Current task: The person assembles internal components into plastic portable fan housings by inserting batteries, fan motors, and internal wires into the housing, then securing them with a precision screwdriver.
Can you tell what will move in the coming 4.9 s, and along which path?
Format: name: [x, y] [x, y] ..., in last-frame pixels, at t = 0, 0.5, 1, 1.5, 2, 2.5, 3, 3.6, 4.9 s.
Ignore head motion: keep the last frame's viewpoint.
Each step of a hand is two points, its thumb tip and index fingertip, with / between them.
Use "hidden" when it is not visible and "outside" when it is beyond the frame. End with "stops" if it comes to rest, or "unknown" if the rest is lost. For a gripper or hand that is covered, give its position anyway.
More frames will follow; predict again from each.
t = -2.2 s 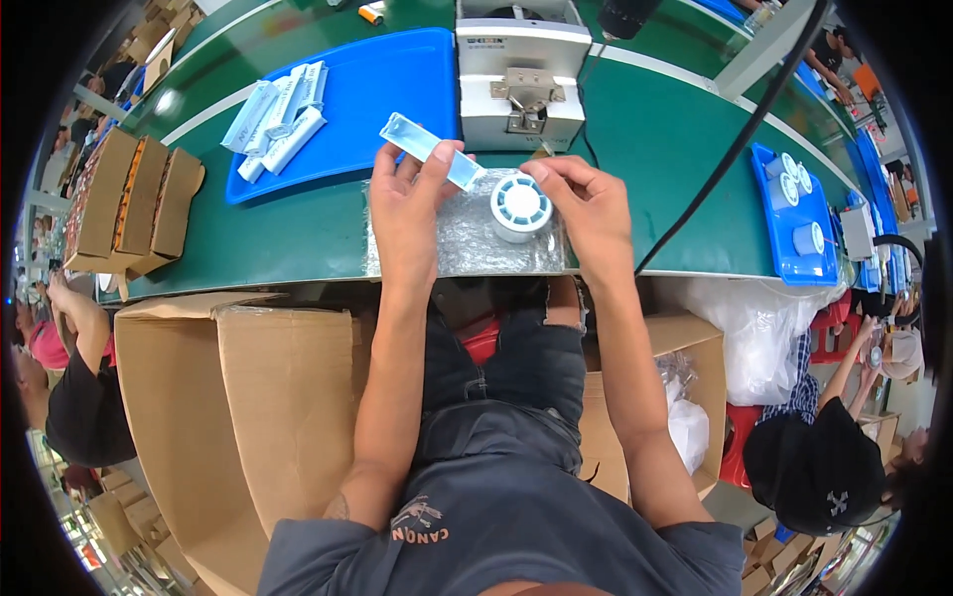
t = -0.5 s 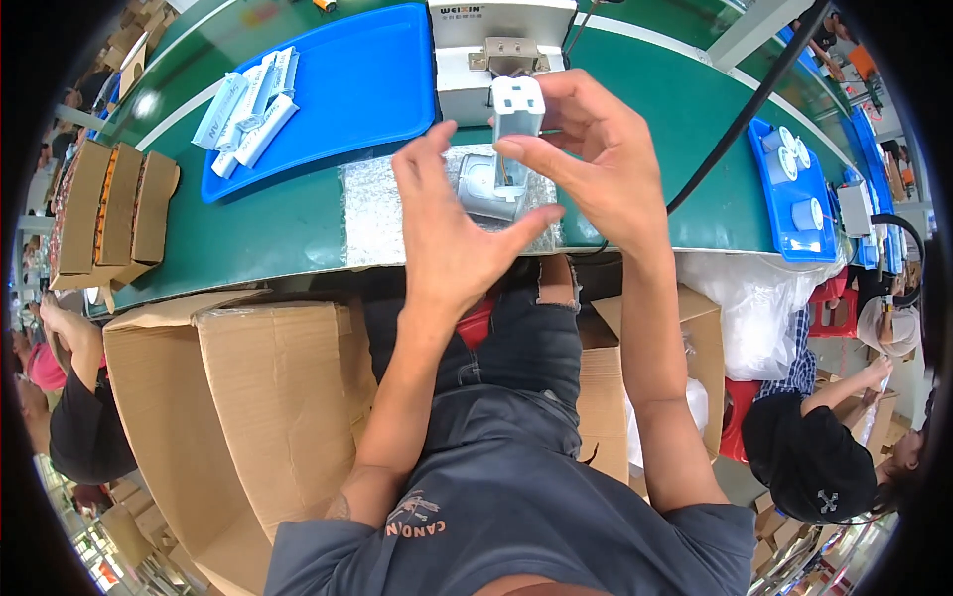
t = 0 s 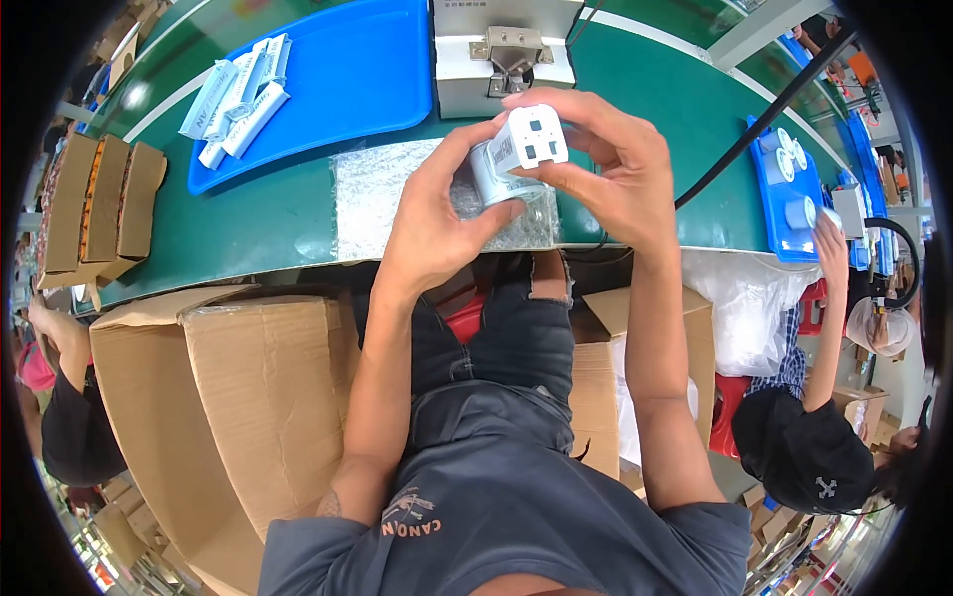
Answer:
light blue fan handle housing: [524, 145] [527, 127] [527, 109] [537, 107] [668, 247] [786, 142] outside hidden hidden
round fan head with wire: [499, 174] [506, 175] [484, 174] [487, 173] [545, 279] [786, 226] outside hidden hidden
light blue fan handle housing: hidden hidden hidden hidden hidden [243, 80] [249, 90] [263, 97] [397, 126]
round fan head with wire: hidden hidden hidden hidden hidden hidden hidden [813, 219] [684, 156]
round fan head with wire: hidden hidden hidden hidden hidden hidden hidden [789, 189] [642, 160]
left hand: [516, 209]/[503, 131] [538, 196]/[514, 135] [523, 187]/[502, 127] [523, 186]/[493, 130] [556, 312]/[586, 219] [277, 111]/[252, 102] [288, 144]/[260, 114] [271, 110]/[248, 102] [397, 138]/[403, 102]
right hand: [525, 163]/[517, 99] [544, 151]/[561, 104] [551, 176]/[527, 137] [560, 168]/[538, 164] [726, 218]/[684, 197] [780, 77]/[767, 110] outside [704, 65]/[710, 47] [651, 175]/[684, 141]

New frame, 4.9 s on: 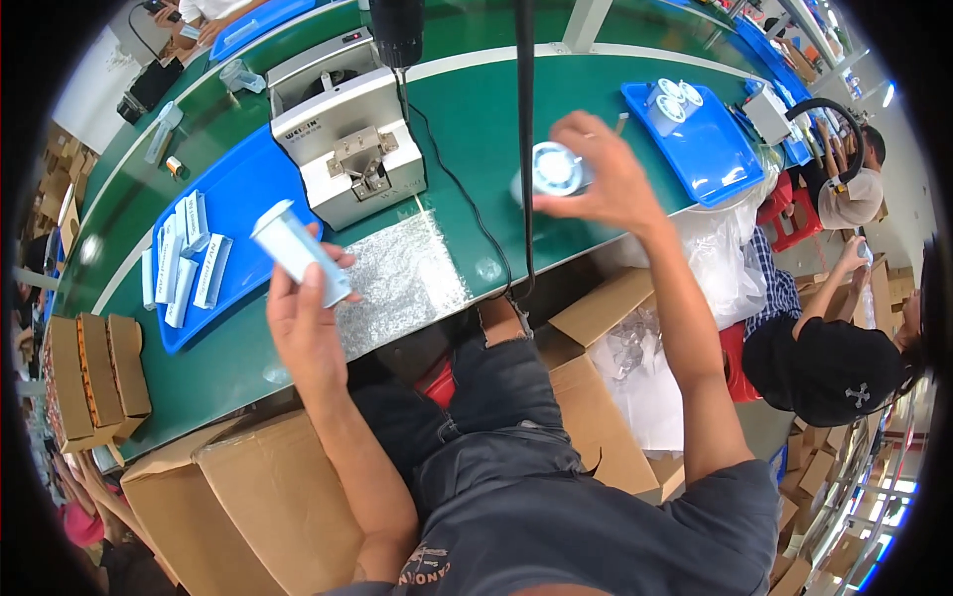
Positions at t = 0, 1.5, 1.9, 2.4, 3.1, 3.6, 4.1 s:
light blue fan handle housing: [302, 255] [311, 234] [343, 258] [339, 258] [353, 229] [446, 175] [449, 220]
round fan head with wire: [557, 168] [428, 307] [436, 232] [432, 249] [406, 262] [406, 259] [401, 270]
round fan head with wire: [527, 188] [481, 194] stops
left hand: [304, 267]/[302, 230] [324, 243]/[308, 210] [322, 257]/[337, 243] [322, 252]/[332, 242] [366, 242]/[332, 180] [431, 284]/[407, 209] [437, 295]/[403, 223]
right hand: [540, 197]/[562, 148] [402, 264]/[397, 257] [420, 202]/[406, 189] [404, 235]/[390, 222] [404, 239]/[382, 200] [440, 203]/[423, 172] [441, 226]/[425, 205]

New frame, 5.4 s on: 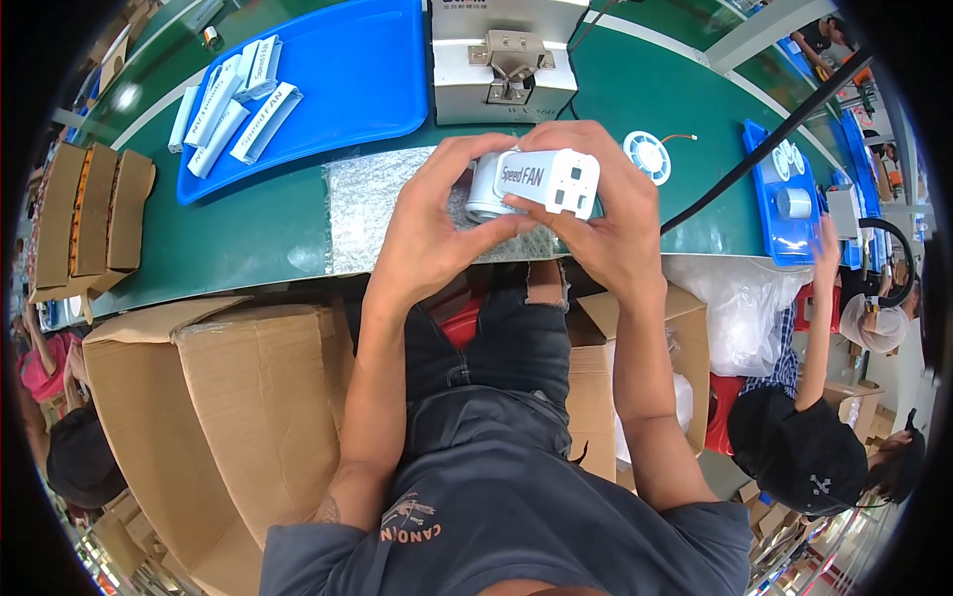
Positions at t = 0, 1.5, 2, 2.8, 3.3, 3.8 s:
light blue fan handle housing: [545, 180] [519, 123] [534, 120] [594, 189] [581, 188] [791, 318]
round fan head with wire: [493, 186] [499, 185] [478, 227] [483, 235] [482, 206] [760, 402]
left hand: [526, 228]/[509, 148] [524, 199]/[490, 138] [501, 198]/[502, 154] [470, 190]/[506, 145] [521, 239]/[492, 131] [471, 198]/[461, 143]
right hand: [524, 194]/[534, 141] [540, 180]/[541, 174] [615, 149]/[595, 115] [640, 144]/[612, 146] [620, 164]/[603, 165] [811, 272]/[760, 269]

